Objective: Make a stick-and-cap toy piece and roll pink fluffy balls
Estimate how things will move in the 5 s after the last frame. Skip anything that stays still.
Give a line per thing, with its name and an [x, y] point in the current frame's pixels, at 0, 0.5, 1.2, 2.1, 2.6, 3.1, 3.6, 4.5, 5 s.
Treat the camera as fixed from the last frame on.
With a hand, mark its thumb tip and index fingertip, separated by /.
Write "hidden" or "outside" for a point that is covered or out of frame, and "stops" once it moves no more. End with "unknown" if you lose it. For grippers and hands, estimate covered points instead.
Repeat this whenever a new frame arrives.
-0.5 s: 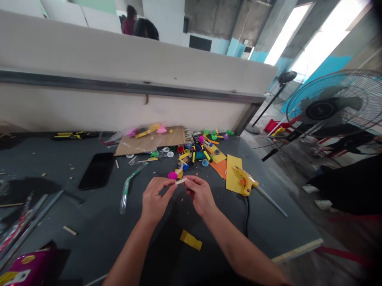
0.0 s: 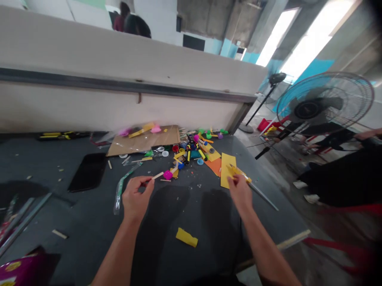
short flat wooden stick: [158, 176] [154, 177] [154, 176] [173, 182] stops
yellow hot glue gun: [238, 174] [224, 172] [198, 169] [189, 170] stops
left hand: [153, 180]/[152, 178] [149, 181]/[149, 180] [150, 179]/[150, 178] [168, 184]/[169, 183] stops

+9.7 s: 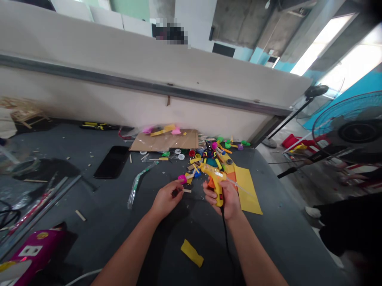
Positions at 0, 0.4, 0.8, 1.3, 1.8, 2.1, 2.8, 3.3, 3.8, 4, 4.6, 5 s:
short flat wooden stick: [187, 191] [186, 189] [182, 188] [182, 184] [181, 180] [181, 181] [181, 181] [185, 183] [191, 180] [195, 176] [188, 175] hidden
yellow hot glue gun: [216, 178] [262, 187] [254, 195] stops
left hand: [181, 192]/[183, 190] [182, 190]/[183, 189] [178, 190]/[179, 189] [178, 188]/[178, 186] [176, 184]/[176, 182] [178, 185]/[177, 185] [179, 187]/[178, 192] [182, 187]/[180, 193] [180, 184]/[179, 189] [182, 185]/[181, 175] [182, 182]/[183, 174] [181, 181]/[182, 174]
right hand: [218, 183]/[210, 181] [263, 193]/[260, 189] [255, 194]/[254, 199] [211, 185]/[210, 180] [181, 183]/[180, 178] [181, 182]/[180, 179] [186, 186]/[184, 178] [186, 191]/[180, 188] [193, 183]/[190, 181] [196, 179]/[196, 176] [190, 173]/[189, 173] [186, 174]/[186, 172]

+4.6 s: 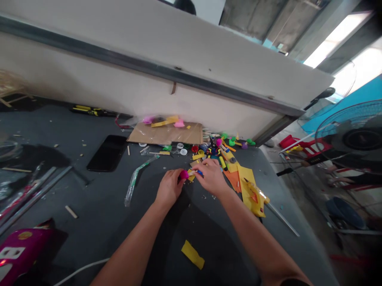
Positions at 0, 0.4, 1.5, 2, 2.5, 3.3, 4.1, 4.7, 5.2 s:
left hand: [185, 179]/[186, 171] [184, 179]/[185, 171] [183, 179]/[186, 171] [183, 179]/[186, 171] [183, 179]/[185, 172] [183, 179]/[185, 171] [186, 182]/[186, 174] [189, 186]/[189, 179] [189, 186]/[189, 180]
right hand: [194, 171]/[193, 170] [190, 171]/[190, 170] [190, 171]/[190, 170] [190, 171]/[190, 170] [190, 171]/[190, 171] [190, 172]/[189, 171] [200, 179]/[195, 177] [197, 176]/[194, 176] [196, 176]/[194, 179]

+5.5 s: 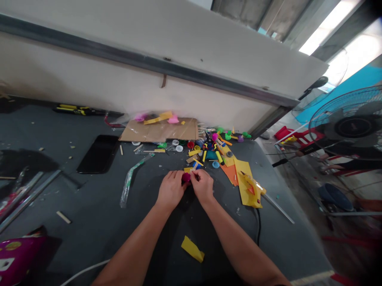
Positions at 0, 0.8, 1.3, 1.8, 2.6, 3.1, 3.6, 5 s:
stick toy with pink and blue caps: [191, 172] [190, 171] [190, 170] [180, 177] [176, 172] stops
left hand: [186, 183]/[186, 177] [186, 182]/[185, 176] [180, 183]/[185, 176] [169, 182]/[171, 167] [164, 175]/[165, 166] [164, 175]/[166, 166] [164, 175]/[166, 166] [166, 175]/[170, 166]
right hand: [193, 172]/[191, 176] [196, 176]/[195, 177] [194, 179]/[198, 177] [190, 182]/[190, 177] [181, 170]/[181, 166] [180, 171]/[180, 169] stops

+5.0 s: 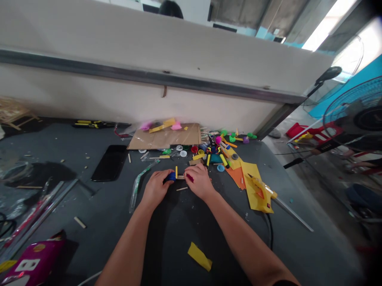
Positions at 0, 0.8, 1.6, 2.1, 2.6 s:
left hand: [171, 180]/[174, 172] [166, 177]/[167, 164] [159, 175]/[159, 165] [180, 213]/[184, 201] [174, 218]/[177, 206]
right hand: [186, 176]/[184, 177] [186, 178]/[187, 170] [194, 176]/[192, 175] [194, 176]/[194, 168] [198, 187]/[198, 178]

